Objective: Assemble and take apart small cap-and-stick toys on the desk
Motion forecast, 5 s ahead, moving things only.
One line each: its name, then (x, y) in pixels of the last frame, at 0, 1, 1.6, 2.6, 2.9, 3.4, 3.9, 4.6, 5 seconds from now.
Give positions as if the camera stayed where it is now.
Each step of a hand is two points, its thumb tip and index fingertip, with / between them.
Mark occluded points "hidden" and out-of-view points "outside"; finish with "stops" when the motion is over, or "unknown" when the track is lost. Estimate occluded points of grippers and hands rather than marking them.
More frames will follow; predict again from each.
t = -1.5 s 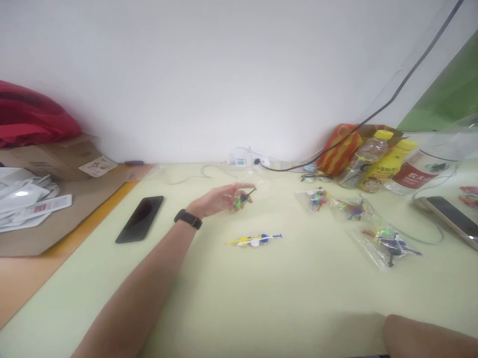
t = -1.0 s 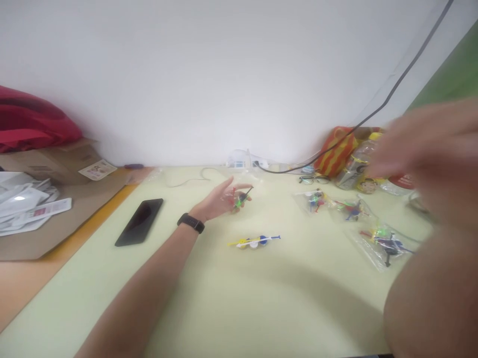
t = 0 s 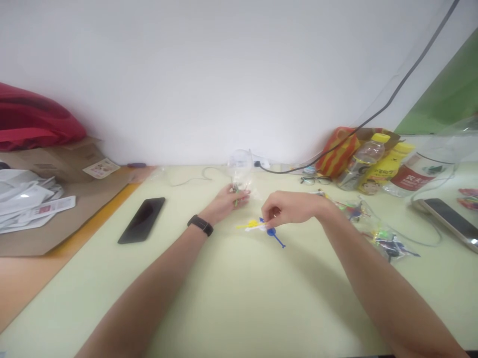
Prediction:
clear plastic bag of toy pieces: (240, 189) (246, 196) (252, 199) (259, 203) (260, 204) (261, 204) (260, 205) (252, 196) (250, 192)
white cap-and-stick toy: (261, 228) (263, 229) (265, 226) (279, 173) (272, 182) (275, 183) (266, 212) (257, 200) (254, 197)
blue cap-and-stick toy: (271, 232) (269, 230) (271, 231) (278, 254) stops
yellow cap-and-stick toy: (252, 224) (256, 234) (253, 243) stops
left hand: (248, 194)/(245, 187) (260, 206)/(259, 199) (265, 214)/(263, 207) (268, 221)/(266, 213) (270, 222)/(267, 213) (270, 221)/(265, 216) (271, 221)/(267, 215) (264, 205)/(261, 201) (262, 203)/(258, 198)
right hand: (267, 230)/(271, 231) (271, 226)/(266, 229) (273, 222)/(269, 223) (284, 157)/(288, 162) (273, 169)/(280, 174) (278, 168)/(285, 176) (271, 172)/(278, 175) (283, 244)/(269, 242) (288, 266)/(280, 256)

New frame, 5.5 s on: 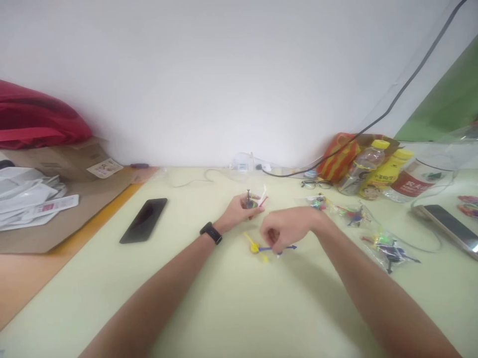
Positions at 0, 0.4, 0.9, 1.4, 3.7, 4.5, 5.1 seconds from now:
clear plastic bag of toy pieces: (254, 198) (261, 203) (261, 204) (262, 204) (259, 198) (256, 199) (252, 204)
white cap-and-stick toy: (261, 201) (266, 209) (267, 210) (266, 210) (263, 205) (260, 206) (254, 212)
blue cap-and-stick toy: (278, 249) (274, 170) (270, 182) (271, 184) (262, 198) (258, 197) (254, 205)
yellow cap-and-stick toy: (255, 249) (255, 249) (255, 249) (255, 249) (270, 188) (264, 197) (259, 205)
left hand: (264, 210)/(262, 201) (271, 220)/(270, 210) (270, 218)/(270, 210) (270, 218)/(271, 210) (268, 211)/(264, 206) (260, 200)/(260, 194) (253, 194)/(253, 189)
right hand: (277, 253)/(276, 251) (276, 169)/(280, 162) (275, 180)/(271, 168) (278, 182)/(268, 171) (274, 179)/(267, 173) (275, 166)/(274, 167) (262, 189)/(263, 188)

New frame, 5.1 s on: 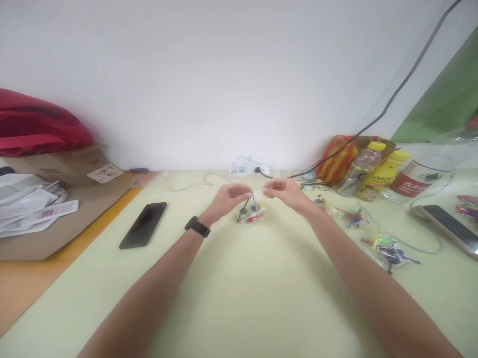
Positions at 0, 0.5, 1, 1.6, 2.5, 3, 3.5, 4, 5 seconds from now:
clear plastic bag of toy pieces: (252, 207) (249, 210) (254, 202) (253, 197) (256, 209) (251, 208) (254, 202) (254, 200) (250, 199)
left hand: (252, 197)/(253, 192) (251, 197)/(250, 194) (242, 188)/(246, 185) (244, 185)/(243, 177) (256, 199)/(257, 199) (251, 190)/(248, 195) (249, 190)/(247, 190) (249, 188)/(250, 187) (246, 184)/(249, 181)
right hand: (262, 192)/(263, 191) (261, 195)/(262, 194) (268, 188)/(265, 185) (265, 183)/(263, 178) (257, 194)/(259, 200) (264, 186)/(269, 190) (261, 188)/(261, 188) (263, 186)/(262, 184) (262, 185)/(260, 181)

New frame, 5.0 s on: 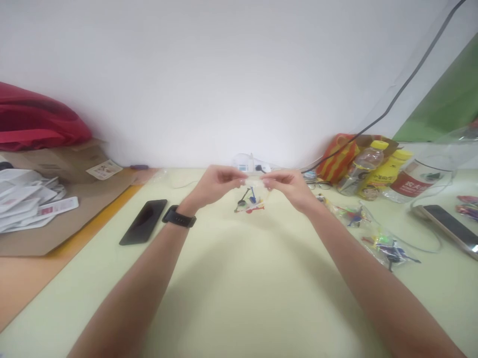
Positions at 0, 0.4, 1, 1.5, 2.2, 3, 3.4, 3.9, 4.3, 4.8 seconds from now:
clear plastic bag of toy pieces: (251, 197) (253, 194) (254, 193) (255, 201) (255, 199) (254, 190) (253, 192) (252, 187) (253, 184) (256, 203)
blue cap-and-stick toy: (252, 200) (254, 197) (256, 196) (259, 202) (257, 201) (256, 191) (255, 193) (255, 186) (255, 186) (259, 202)
left hand: (247, 182)/(250, 179) (243, 181)/(247, 176) (248, 181)/(247, 177) (255, 185)/(256, 181) (247, 189)/(245, 188) (249, 183)/(248, 177) (246, 179)/(245, 176) (241, 176)/(246, 174) (252, 179)/(252, 175) (255, 192)/(252, 196)
right hand: (263, 183)/(261, 179) (267, 181)/(265, 176) (267, 179)/(266, 172) (261, 185)/(261, 188) (271, 186)/(267, 183) (269, 181)/(266, 178) (269, 177)/(267, 174) (275, 174)/(270, 172) (267, 179)/(264, 173) (259, 192)/(263, 197)

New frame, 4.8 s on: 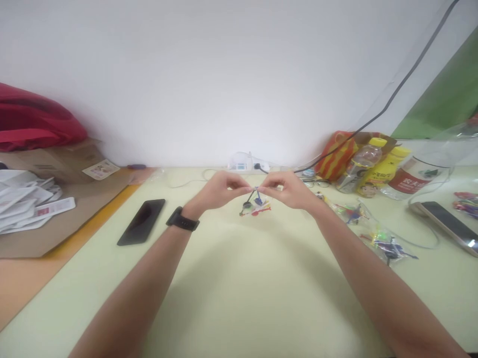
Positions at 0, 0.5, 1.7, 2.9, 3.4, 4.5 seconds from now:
clear plastic bag of toy pieces: (255, 202) (251, 208) (305, 244) (336, 236) stops
left hand: (254, 190)/(251, 195) (246, 194)/(242, 201) (225, 191)/(223, 192) (281, 230)/(276, 220) outside/(384, 331) (374, 357)/(379, 329)
right hand: (258, 191)/(262, 196) (261, 197)/(264, 199) (292, 261)/(292, 273) (235, 216)/(235, 212) (233, 207)/(231, 206) (234, 207)/(231, 206)

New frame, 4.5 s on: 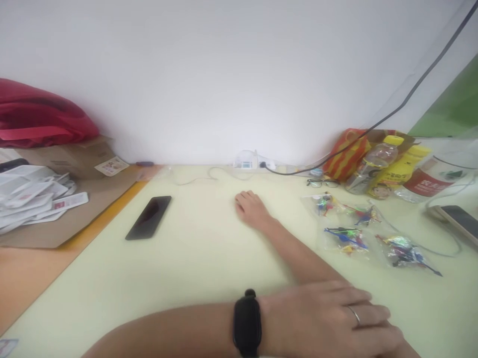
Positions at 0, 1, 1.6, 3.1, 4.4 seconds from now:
left hand: outside/(391, 340) outside/(406, 349) (301, 256)/(302, 254) (299, 260)/(298, 254) outside

